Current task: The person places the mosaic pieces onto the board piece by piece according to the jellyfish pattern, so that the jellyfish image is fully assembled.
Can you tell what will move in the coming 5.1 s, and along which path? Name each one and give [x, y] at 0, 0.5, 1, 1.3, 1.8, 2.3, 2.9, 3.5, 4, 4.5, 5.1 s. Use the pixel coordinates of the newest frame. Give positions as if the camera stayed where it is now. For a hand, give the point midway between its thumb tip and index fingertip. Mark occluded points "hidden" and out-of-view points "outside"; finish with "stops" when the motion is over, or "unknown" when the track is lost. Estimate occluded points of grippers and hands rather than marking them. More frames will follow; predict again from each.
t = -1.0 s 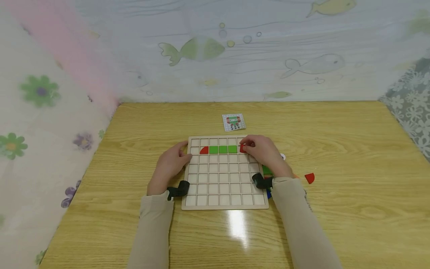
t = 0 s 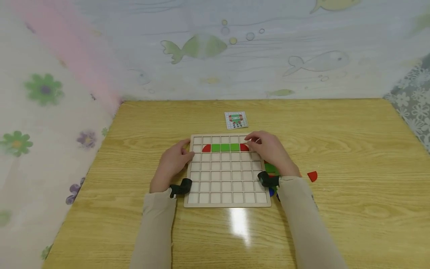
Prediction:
orange square tile: hidden [277, 163] [277, 163] [277, 163] [277, 162] [278, 162] [267, 154] [250, 152] [243, 153] [230, 153] [213, 154]
right hand: [244, 142] [255, 143] [267, 152] [273, 159] [275, 162] [274, 162] [262, 153] [244, 150] [237, 150] [226, 149] [210, 152]

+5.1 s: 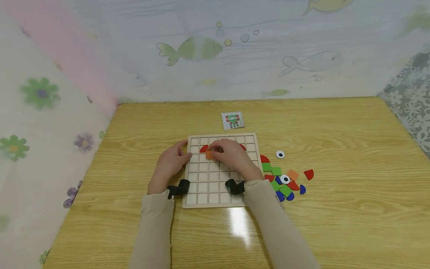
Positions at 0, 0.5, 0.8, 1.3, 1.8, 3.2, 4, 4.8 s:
round white eye tile: [280, 155] [280, 155] [280, 155] [280, 155] [280, 155] [279, 153] [277, 152] [270, 148]
right hand: [207, 152] [204, 154] [203, 155] [203, 154] [215, 153] [274, 153] [274, 153] [265, 147]

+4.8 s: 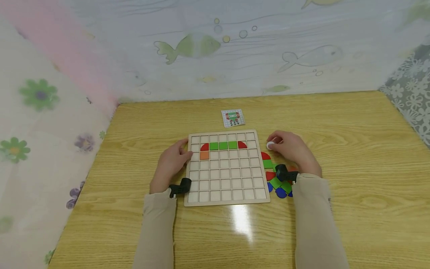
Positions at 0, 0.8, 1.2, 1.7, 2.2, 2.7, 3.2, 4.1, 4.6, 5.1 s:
round white eye tile: [271, 145] [238, 144] [222, 151] [214, 153] stops
right hand: [266, 145] [234, 145] [219, 152] [211, 154] [210, 156] [211, 156] [211, 156] [218, 156] [245, 163] [270, 164]

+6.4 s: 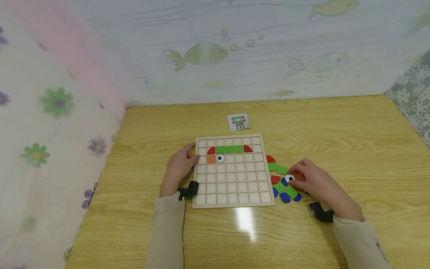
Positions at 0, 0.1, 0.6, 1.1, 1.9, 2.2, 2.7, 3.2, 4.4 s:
round white eye tile: [290, 179] [290, 178] [283, 166] [258, 160] [241, 155] stops
right hand: [287, 179] [287, 179] [276, 166] [254, 159] [238, 155] [237, 156] [237, 158] [238, 156] [274, 164]

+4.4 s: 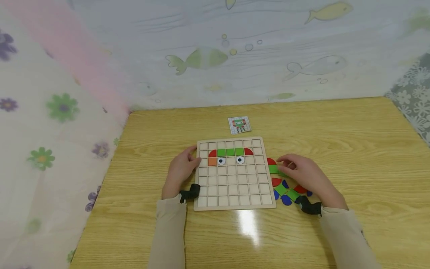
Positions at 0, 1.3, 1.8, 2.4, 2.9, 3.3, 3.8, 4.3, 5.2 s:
orange square tile: hidden [297, 175] [293, 171] [276, 164] [262, 162] [257, 159] [251, 159] stops
right hand: [275, 166] [291, 175] [287, 171] [270, 163] [257, 159] [253, 157] [249, 157] stops

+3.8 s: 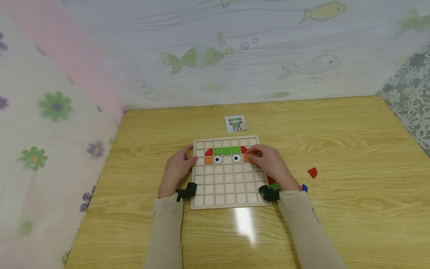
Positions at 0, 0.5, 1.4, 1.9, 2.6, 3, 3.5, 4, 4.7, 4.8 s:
red quarter-circle tile: [312, 173] [312, 173] [312, 173] [312, 173] [312, 173] [312, 173] [313, 172] [312, 171] [303, 167] [298, 166]
right hand: [245, 155] [244, 155] [245, 153] [252, 155] [281, 164] [305, 167] [310, 171] [309, 171] [298, 167] [293, 167]

